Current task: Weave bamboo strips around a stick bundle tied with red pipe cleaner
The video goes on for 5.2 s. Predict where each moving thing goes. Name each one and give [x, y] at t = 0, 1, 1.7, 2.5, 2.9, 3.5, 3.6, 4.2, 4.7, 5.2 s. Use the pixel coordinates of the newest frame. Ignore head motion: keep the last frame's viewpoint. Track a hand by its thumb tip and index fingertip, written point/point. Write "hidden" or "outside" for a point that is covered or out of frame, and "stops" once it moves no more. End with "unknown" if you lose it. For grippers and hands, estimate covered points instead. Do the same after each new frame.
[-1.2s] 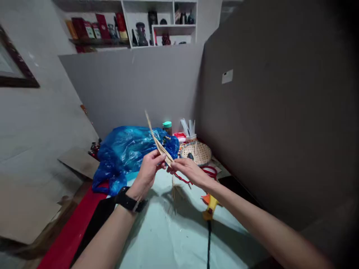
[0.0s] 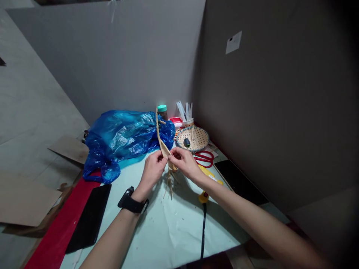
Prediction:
pale bamboo strips: [163, 147] [164, 153] [169, 157] [198, 170] [221, 131] [169, 157] [169, 157] [167, 160] [165, 158] [155, 158]
left hand: [169, 157]/[171, 157] [167, 162]/[168, 166] [168, 167]/[171, 168] [147, 163]/[149, 164] [153, 161]/[152, 162] [175, 164]/[173, 169] [175, 165]/[173, 170] [174, 170]/[172, 174] [174, 170]/[172, 170] [159, 160]/[159, 164]
right hand: [168, 157]/[169, 158] [170, 164]/[170, 165] [172, 166]/[175, 170] [206, 171]/[200, 180] [225, 150]/[227, 165] [176, 170]/[181, 183] [176, 171]/[181, 182] [176, 173]/[176, 174] [175, 170]/[176, 175] [203, 152]/[205, 163]

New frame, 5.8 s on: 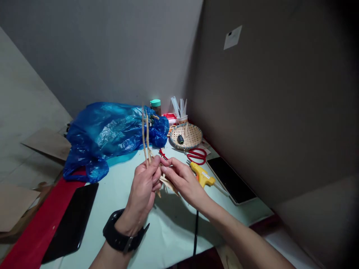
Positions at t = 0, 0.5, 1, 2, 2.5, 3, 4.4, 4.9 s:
pale bamboo strips: [149, 155] [134, 156] [129, 155] [137, 156] [140, 163] [134, 163] [164, 176] [158, 165]
left hand: [162, 155]/[166, 164] [138, 148]/[144, 160] [144, 150]/[149, 162] [144, 155]/[154, 153] [147, 159]/[151, 166] [144, 158]/[150, 170] [183, 167]/[186, 173] [172, 157]/[171, 167]
right hand: [163, 167]/[164, 175] [181, 182]/[182, 192] [165, 173]/[161, 187] [165, 175]/[164, 177] [169, 183]/[167, 187] [170, 184]/[167, 187] [189, 156]/[183, 139] [195, 155]/[192, 154]

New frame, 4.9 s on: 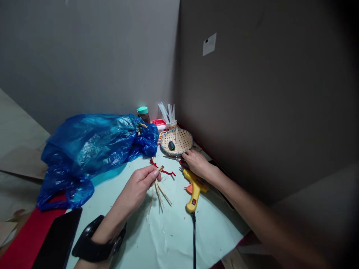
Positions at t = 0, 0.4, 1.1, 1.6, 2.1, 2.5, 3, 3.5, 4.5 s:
pale bamboo strips: [146, 182] [146, 178] [138, 180] [127, 192] [110, 212] [103, 232] [107, 175] [155, 155] [190, 155]
red-handled scissors: [183, 160] [185, 159] [176, 189] [153, 206] [138, 226] [149, 227] [183, 143] [186, 145] [186, 145]
left hand: [161, 170]/[161, 181] [160, 167]/[159, 178] [146, 175]/[152, 183] [127, 193]/[135, 196] [109, 209]/[116, 222] [110, 217]/[115, 231] [135, 183]/[146, 185] [183, 186]/[192, 193] [146, 181]/[149, 183]
right hand: [187, 161]/[184, 160] [192, 162]/[187, 158] [175, 194]/[167, 180] [135, 218]/[141, 200] [124, 230]/[136, 233] [138, 232]/[144, 232] [185, 146]/[184, 145] [169, 156]/[164, 170] [189, 157]/[190, 155]

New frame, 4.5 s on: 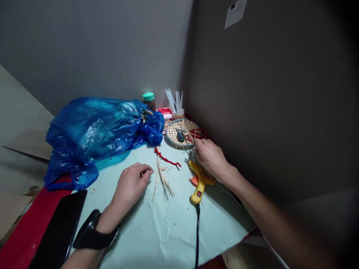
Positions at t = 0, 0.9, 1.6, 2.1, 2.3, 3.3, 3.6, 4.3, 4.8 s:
pale bamboo strips: [197, 146] [198, 156] stops
stick bundle tied with red pipe cleaner: [160, 170] [159, 168] [159, 171] [156, 166] [156, 165] [152, 167] [145, 165] [139, 171] [139, 171]
left hand: [151, 170]/[153, 172] [159, 162]/[156, 169] [158, 165]/[159, 173] [160, 161]/[160, 165] [160, 159]/[158, 166] [155, 163]/[153, 163] [145, 160]/[143, 161] [101, 170]/[106, 166] [118, 168]/[116, 165]
right hand: [197, 149]/[197, 146] [176, 162]/[177, 165] [165, 169]/[168, 171] [164, 167]/[165, 171] [163, 167]/[165, 172] [162, 169]/[163, 172] [153, 195]/[151, 195] [132, 256]/outside outside/[99, 259]

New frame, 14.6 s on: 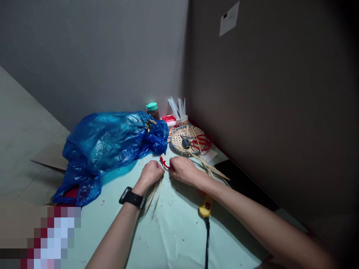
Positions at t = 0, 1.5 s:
left hand: [163, 171]/[161, 171] [168, 173]/[165, 177]
right hand: [173, 170]/[173, 169] [165, 169]/[167, 174]

